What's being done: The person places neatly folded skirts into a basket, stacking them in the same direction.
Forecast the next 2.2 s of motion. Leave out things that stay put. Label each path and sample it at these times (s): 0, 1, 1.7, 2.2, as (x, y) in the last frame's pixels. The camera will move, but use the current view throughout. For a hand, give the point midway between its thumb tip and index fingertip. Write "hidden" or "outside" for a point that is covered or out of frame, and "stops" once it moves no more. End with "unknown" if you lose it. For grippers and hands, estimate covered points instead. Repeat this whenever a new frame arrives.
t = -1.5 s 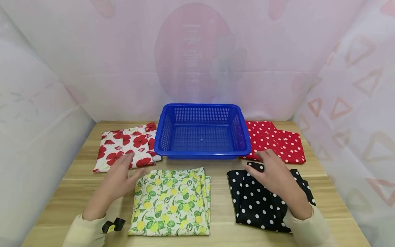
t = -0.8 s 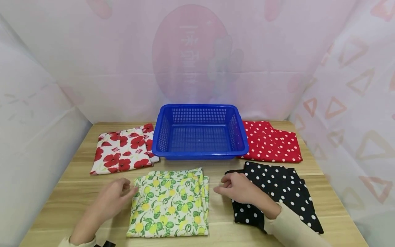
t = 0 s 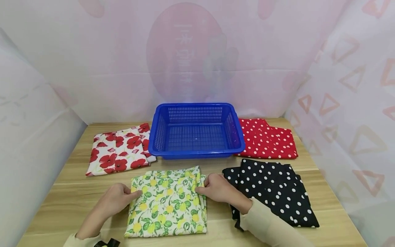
lemon print skirt: (168, 202) (168, 201) (170, 203) (176, 202)
left hand: (133, 196) (136, 194) (139, 192) (141, 189)

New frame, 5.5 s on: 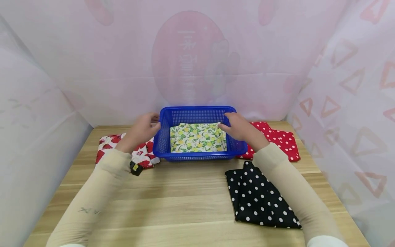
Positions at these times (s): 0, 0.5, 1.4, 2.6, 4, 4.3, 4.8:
white skirt with red flowers: (130, 152) (130, 152) (130, 152) (128, 154) (130, 186) (134, 194) (152, 198)
left hand: (156, 120) (132, 136) (115, 153) (115, 160) (113, 191) (117, 199) (137, 203)
right hand: (216, 120) (225, 128) (225, 137) (225, 137) unknown

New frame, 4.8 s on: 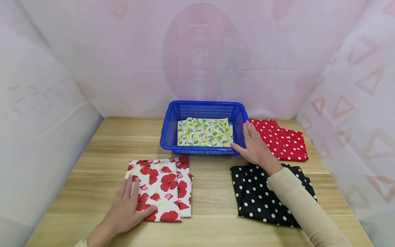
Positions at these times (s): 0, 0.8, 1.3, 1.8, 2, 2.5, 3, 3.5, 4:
white skirt with red flowers: (158, 189) (185, 188) (183, 187) (183, 187) (183, 187) (183, 187) (184, 190) (182, 197) (189, 165)
left hand: (144, 193) (164, 184) (147, 172) (149, 179) (151, 180) (154, 182) (154, 185) (150, 191) (152, 161)

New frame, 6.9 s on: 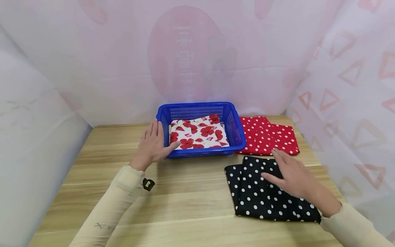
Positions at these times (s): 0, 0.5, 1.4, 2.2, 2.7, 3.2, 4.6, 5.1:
black polka dot skirt: (268, 189) (268, 189) (255, 190) (229, 191) (214, 191) (217, 190) (219, 193) (216, 201)
right hand: (262, 161) (269, 179) (254, 181) unknown

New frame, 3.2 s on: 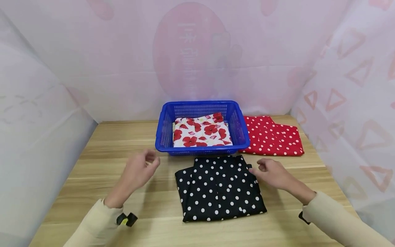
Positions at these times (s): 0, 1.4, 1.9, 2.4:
black polka dot skirt: (219, 189) (221, 191) (218, 199) (216, 189)
left hand: (154, 155) (178, 187) (173, 192) (163, 180)
right hand: (247, 166) (247, 182) (247, 188) (251, 175)

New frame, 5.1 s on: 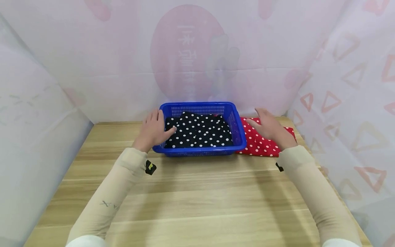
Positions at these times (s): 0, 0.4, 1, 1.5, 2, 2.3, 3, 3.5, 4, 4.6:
red polka dot skirt: (267, 139) (267, 139) (267, 139) (268, 139) (270, 146) (271, 152) (273, 170) (271, 181) (260, 186) (241, 188)
right hand: (245, 115) (248, 127) (245, 135) (245, 137) (246, 143) (247, 149) (251, 168) (248, 181) (236, 187) (217, 188)

